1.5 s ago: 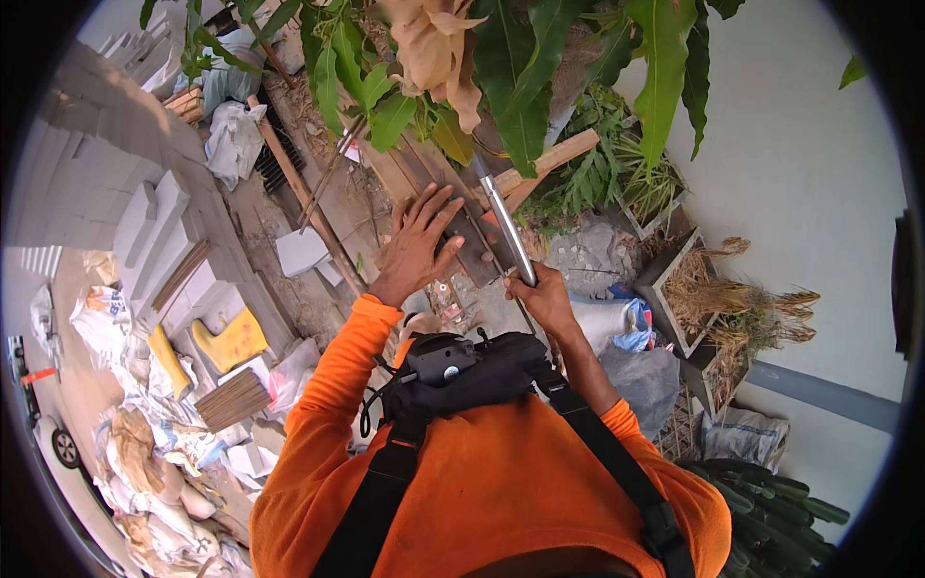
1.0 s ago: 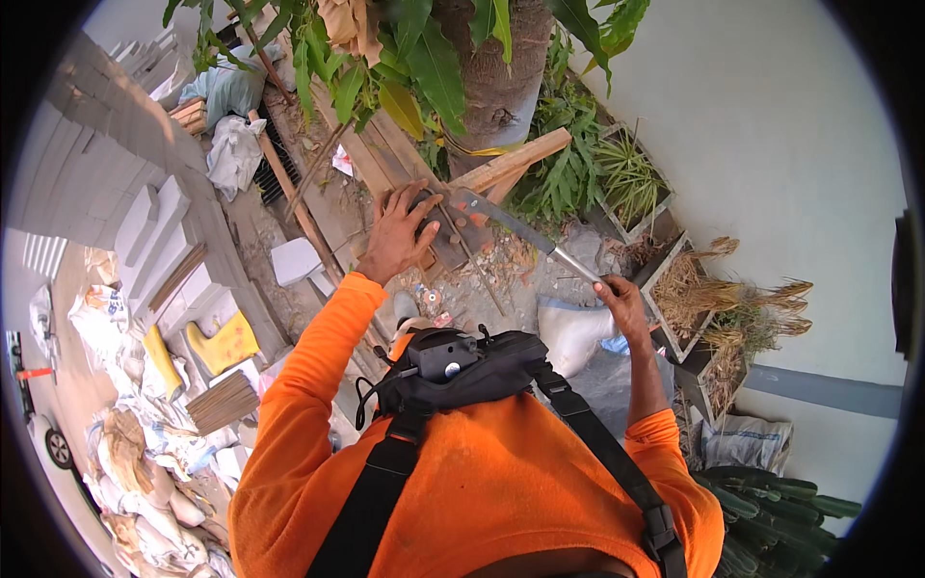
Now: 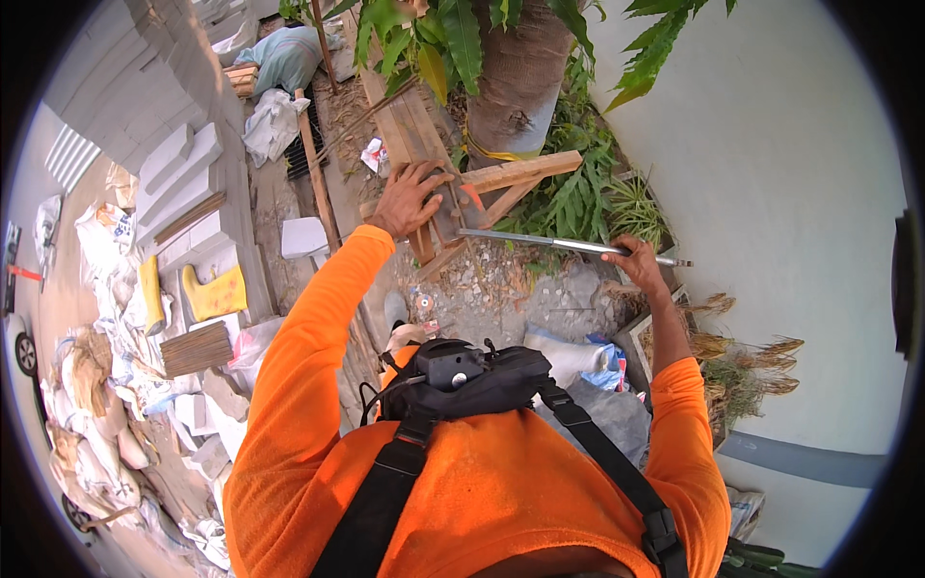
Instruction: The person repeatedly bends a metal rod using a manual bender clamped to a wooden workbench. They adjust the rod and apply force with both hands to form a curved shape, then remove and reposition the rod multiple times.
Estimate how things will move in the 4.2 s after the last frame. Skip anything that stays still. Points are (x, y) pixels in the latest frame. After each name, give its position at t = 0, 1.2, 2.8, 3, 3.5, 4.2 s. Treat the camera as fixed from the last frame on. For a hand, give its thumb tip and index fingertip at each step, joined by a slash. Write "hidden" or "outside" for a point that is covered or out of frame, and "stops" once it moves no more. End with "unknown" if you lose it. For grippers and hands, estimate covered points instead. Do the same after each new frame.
long metal rebar bending lever: (569, 246) (547, 311) (440, 362) (470, 350) (440, 214) (508, 235)
left hand: (439, 196)/(448, 176) (445, 195)/(455, 174) (453, 202)/(460, 187) (454, 198)/(463, 176) (353, 241)/(363, 246) (408, 228)/(425, 237)
right hand: (602, 260)/(616, 245) (563, 334)/(585, 355) (426, 385)/(427, 418) (451, 380)/(461, 421) (434, 257)/(454, 258) (445, 264)/(443, 280)

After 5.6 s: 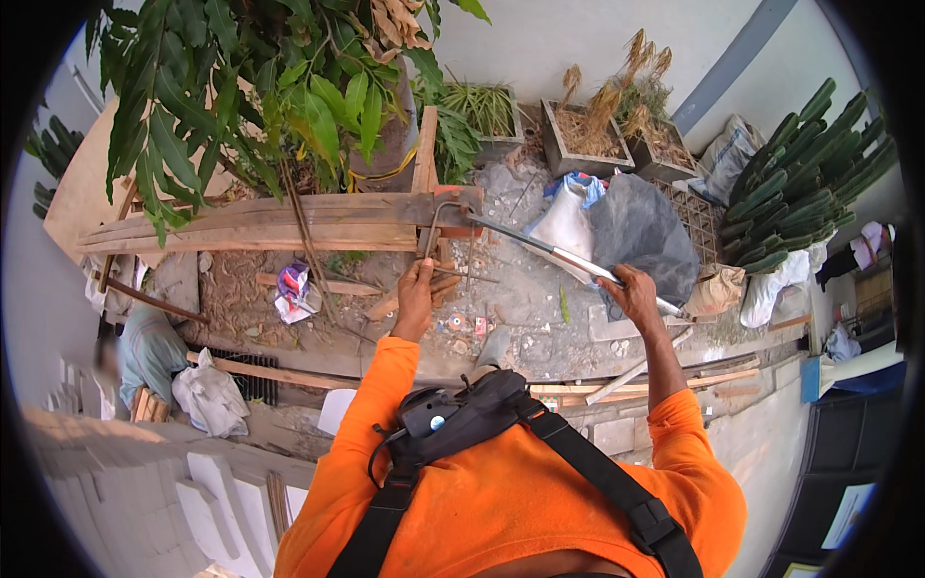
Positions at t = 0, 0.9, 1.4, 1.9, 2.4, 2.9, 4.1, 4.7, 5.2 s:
long metal rebar bending lever: (569, 257) (562, 283) (574, 217) (499, 182) (424, 184) (439, 194) (505, 149) stops
steel rod bent into a rectangular loop: (448, 236) (447, 233) (463, 236) (459, 217) (430, 222) (438, 217) (438, 221) (434, 220) hidden
left hand: (429, 260)/(437, 265) (425, 259)/(433, 264) (453, 263)/(455, 264) (484, 258)/(483, 247) (456, 247)/(455, 248) (451, 233)/(410, 214) (469, 245)/(414, 206) (469, 245)/(413, 208) unknown
right hand: (599, 283)/(617, 283) (581, 303)/(605, 318) (592, 258)/(609, 270) (510, 239)/(519, 252) (469, 215)/(478, 220) (475, 215)/(492, 222) (520, 131)/(517, 123) (526, 137)/(523, 128) (528, 139)/(524, 130)

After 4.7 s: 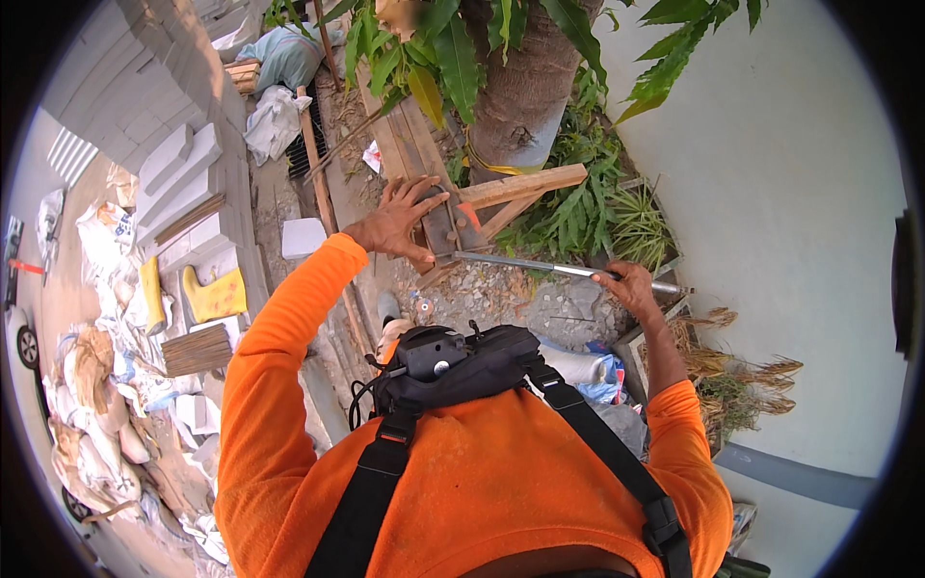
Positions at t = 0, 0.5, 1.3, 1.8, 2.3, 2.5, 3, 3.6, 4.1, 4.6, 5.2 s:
long metal rebar bending lever: (569, 270) (569, 272) (569, 271) (568, 273) (558, 290) (548, 311) (482, 370) (443, 375) (484, 356) (440, 371) (530, 437)
steel rod bent into a rectangular loop: (441, 220) hidden hidden (442, 222) (438, 224) (444, 221) (449, 226) (451, 224) (452, 224) (450, 219) (458, 165)
right hand: (593, 279)/(609, 274) (593, 282)/(607, 277) (593, 280)/(608, 274) (591, 282)/(609, 277) (580, 301)/(597, 304) (567, 328)/(584, 337) (476, 398)/(485, 422) (425, 401)/(428, 431) (451, 407)/(452, 430) (425, 402)/(430, 428) (472, 403)/(465, 408)

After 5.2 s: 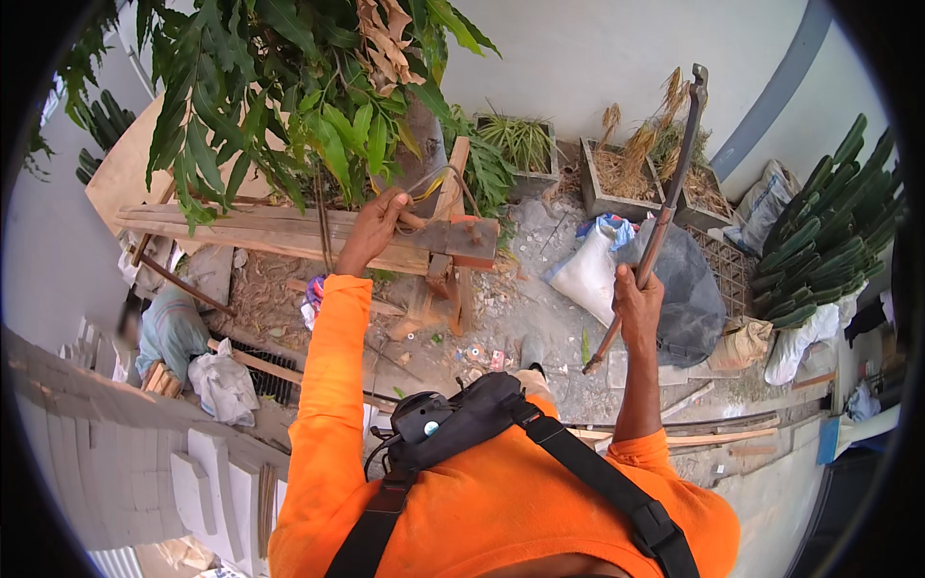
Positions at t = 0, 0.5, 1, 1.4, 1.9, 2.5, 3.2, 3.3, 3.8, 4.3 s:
long metal rebar bending lever: (658, 234) (515, 226) (520, 231) (518, 241) (569, 296) (581, 305) (584, 299) (580, 274) (537, 187) (473, 208)
steel rod bent into a rectangular loop: (434, 191) (480, 286) (470, 264) (473, 265) (467, 264) (465, 263) (466, 261) (473, 260) (484, 243) (460, 252)
left hand: (408, 195)/(412, 207) (461, 230)/(476, 229) (471, 305)/(482, 290) (453, 281)/(470, 280) (438, 280)/(454, 283) (437, 279)/(454, 285) (444, 282)/(456, 287) (451, 283)/(461, 284) (473, 306)/(477, 269) (415, 271)/(435, 277)
right hand: (619, 266)/(617, 282) (505, 258)/(509, 268) (498, 258)/(499, 268) (497, 263)/(500, 279) (588, 321)/(600, 334) (597, 324)/(615, 326) (598, 322)/(618, 330) (598, 309)/(614, 320) (515, 257)/(525, 269) (500, 254)/(514, 251)

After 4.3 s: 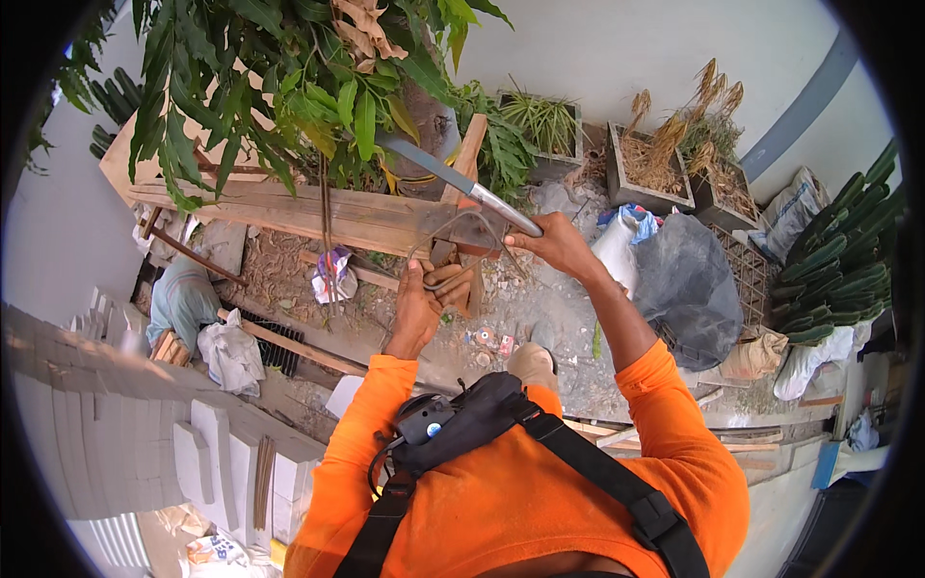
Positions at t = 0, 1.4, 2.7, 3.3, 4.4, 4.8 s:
long metal rebar bending lever: (480, 195) (486, 218) (567, 194) (551, 173) (556, 182) (555, 185)
steel rod bent into a rectangular loop: (462, 243) (470, 269) (461, 264) (453, 266) stops
left hand: (413, 261)/(434, 268) (430, 288)/(455, 293) (426, 281)/(444, 293) (419, 280)/(437, 291) stops
right hand: (505, 248)/(522, 244) (506, 247)/(524, 256) (589, 182)/(599, 181) (568, 166)/(566, 154) (572, 170)/(576, 160) (573, 177)/(575, 165)

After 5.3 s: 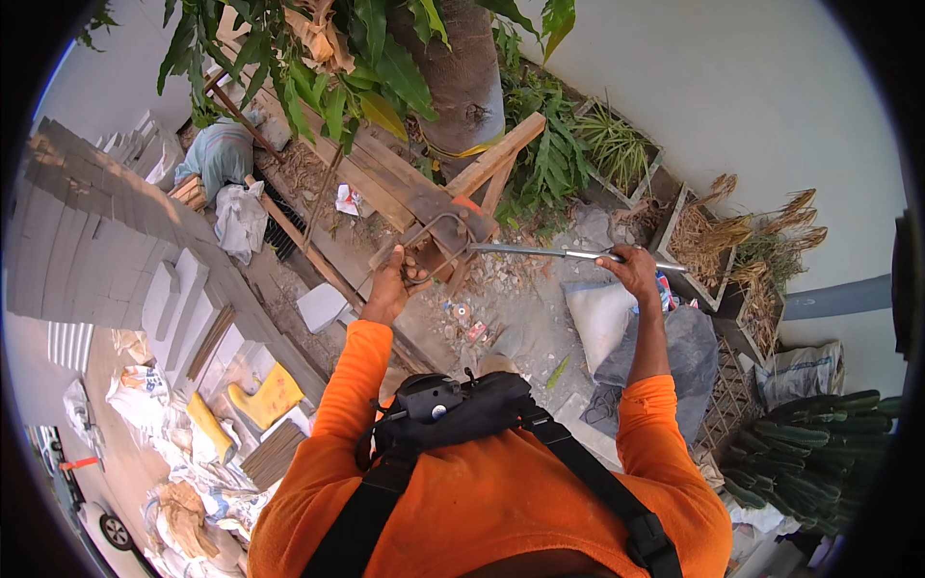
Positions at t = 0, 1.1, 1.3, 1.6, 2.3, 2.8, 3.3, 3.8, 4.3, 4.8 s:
long metal rebar bending lever: (578, 254) (535, 361) (531, 360) (521, 360) (522, 364) (523, 366) (448, 384) (518, 360) (519, 365) (484, 404)
steel rod bent into a rectangular loop: (438, 246) (464, 245) (461, 248) (461, 246) (463, 245) (462, 246) (463, 247) (452, 246) (461, 324) (435, 410)
left hand: (397, 244)/(409, 262) (441, 238)/(455, 258) (439, 242)/(453, 260) (434, 242)/(450, 260) (437, 242)/(451, 260) (436, 242)/(451, 262) (437, 243)/(449, 259) (435, 259)/(448, 262) (428, 308)/(433, 321) (398, 342)/(406, 341)
right hand: (595, 262)/(615, 262) (523, 375)/(550, 403) (520, 378)/(543, 408) (511, 380)/(534, 408) (511, 383)/(533, 411) (512, 384)/(534, 412) (436, 392)/(447, 410) (468, 388)/(474, 405) (462, 386)/(471, 391) (437, 427)/(441, 425)

